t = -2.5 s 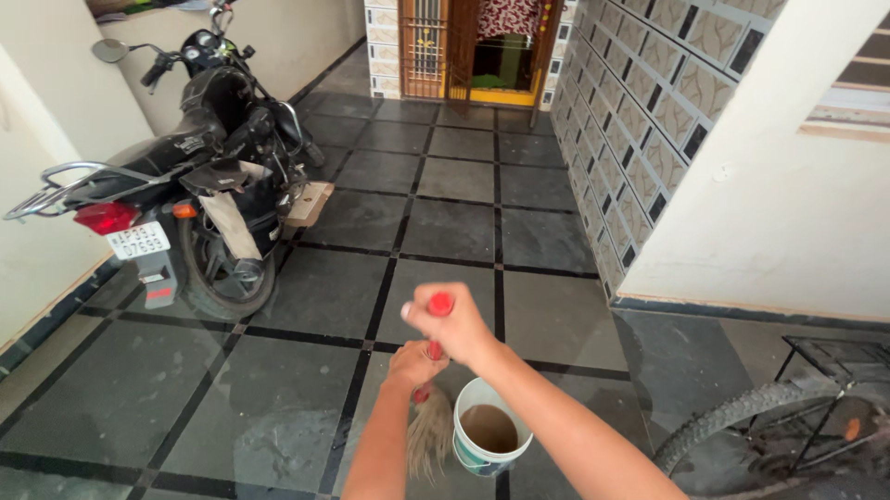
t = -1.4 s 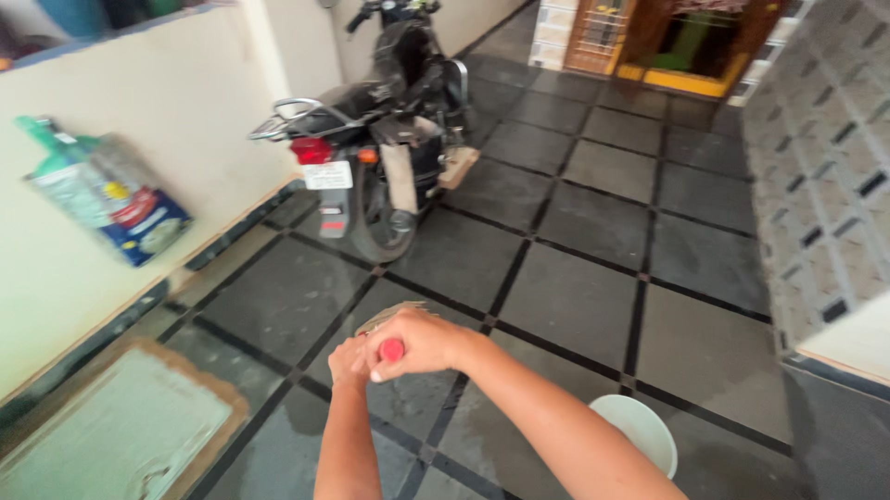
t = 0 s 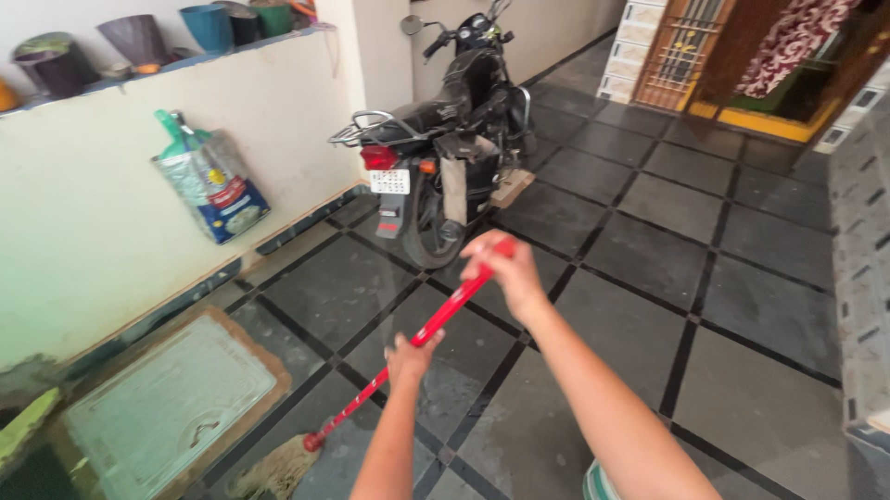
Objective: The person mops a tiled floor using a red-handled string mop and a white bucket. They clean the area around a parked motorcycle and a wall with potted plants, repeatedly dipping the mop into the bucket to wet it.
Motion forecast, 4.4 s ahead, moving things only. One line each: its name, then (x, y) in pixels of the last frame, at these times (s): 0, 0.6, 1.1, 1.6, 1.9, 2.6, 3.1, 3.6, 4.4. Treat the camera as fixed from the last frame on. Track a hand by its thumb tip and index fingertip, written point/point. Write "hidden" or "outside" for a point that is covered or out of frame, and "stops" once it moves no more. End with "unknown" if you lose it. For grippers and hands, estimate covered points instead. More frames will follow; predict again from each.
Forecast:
red-handled string mop: (389, 371) (446, 335) (526, 344) (495, 350) (440, 337) (481, 454) outside outside outside
left hand: (442, 333)/(394, 333) (487, 321)/(448, 315) (550, 356)/(539, 363) (520, 364)/(509, 367) (459, 350)/(454, 340) (517, 448)/(487, 431) outside outside (404, 499)/(403, 483)
right hand: (480, 250)/(474, 252) (504, 282)/(508, 262) (501, 302)/(509, 280) (470, 276)/(488, 276) (429, 296)/(446, 293) (547, 471)/(545, 477) outside outside outside

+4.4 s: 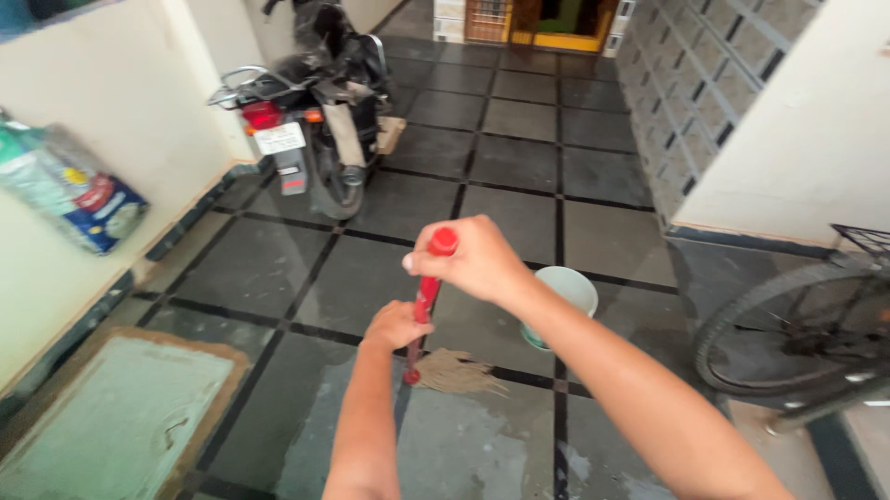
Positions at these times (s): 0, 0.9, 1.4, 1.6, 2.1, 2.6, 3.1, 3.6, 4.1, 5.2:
red-handled string mop: (421, 317) (467, 315) (663, 253) (650, 192) (722, 150) (702, 99) (677, 155) (642, 181) (631, 174) (626, 179)
left hand: (431, 331)/(424, 326) (479, 314)/(462, 316) (669, 238)/(655, 252) (680, 166)/(667, 181) outside outside (680, 162)/(661, 171) (635, 195)/(626, 205) (625, 187)/(611, 200) (627, 202)/(598, 208)
right hand: (409, 264)/(420, 267) (504, 237)/(508, 249) (750, 90)/(749, 46) (727, 187)/(743, 130) (745, 206)/(754, 160) (808, 28)/outside (733, 30)/(752, 4) (668, 79)/(673, 98) (657, 65)/(673, 82) (641, 96)/(657, 107)

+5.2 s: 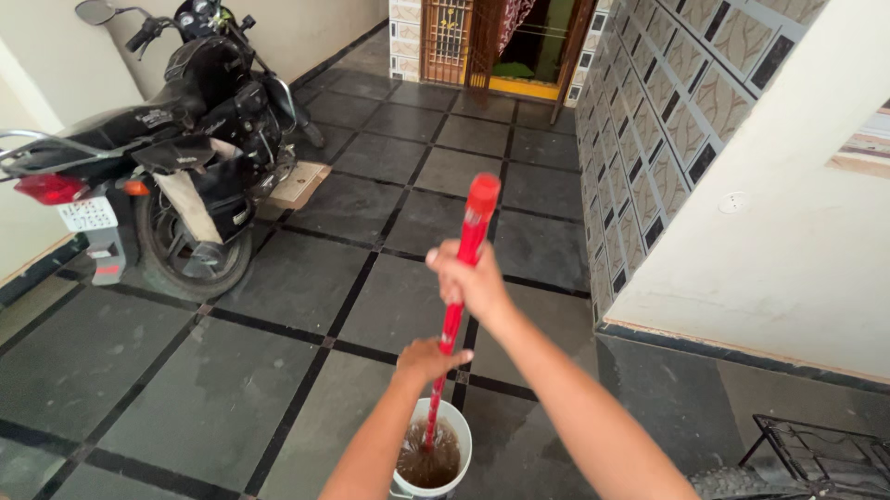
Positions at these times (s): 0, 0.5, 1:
red-handled string mop: (448, 344) (493, 354) (576, 364)
left hand: (473, 355)/(446, 351) (509, 349)/(493, 360) (590, 368)/(568, 372)
right hand: (430, 256)/(452, 275) (492, 283)/(520, 299) (592, 298)/(620, 321)

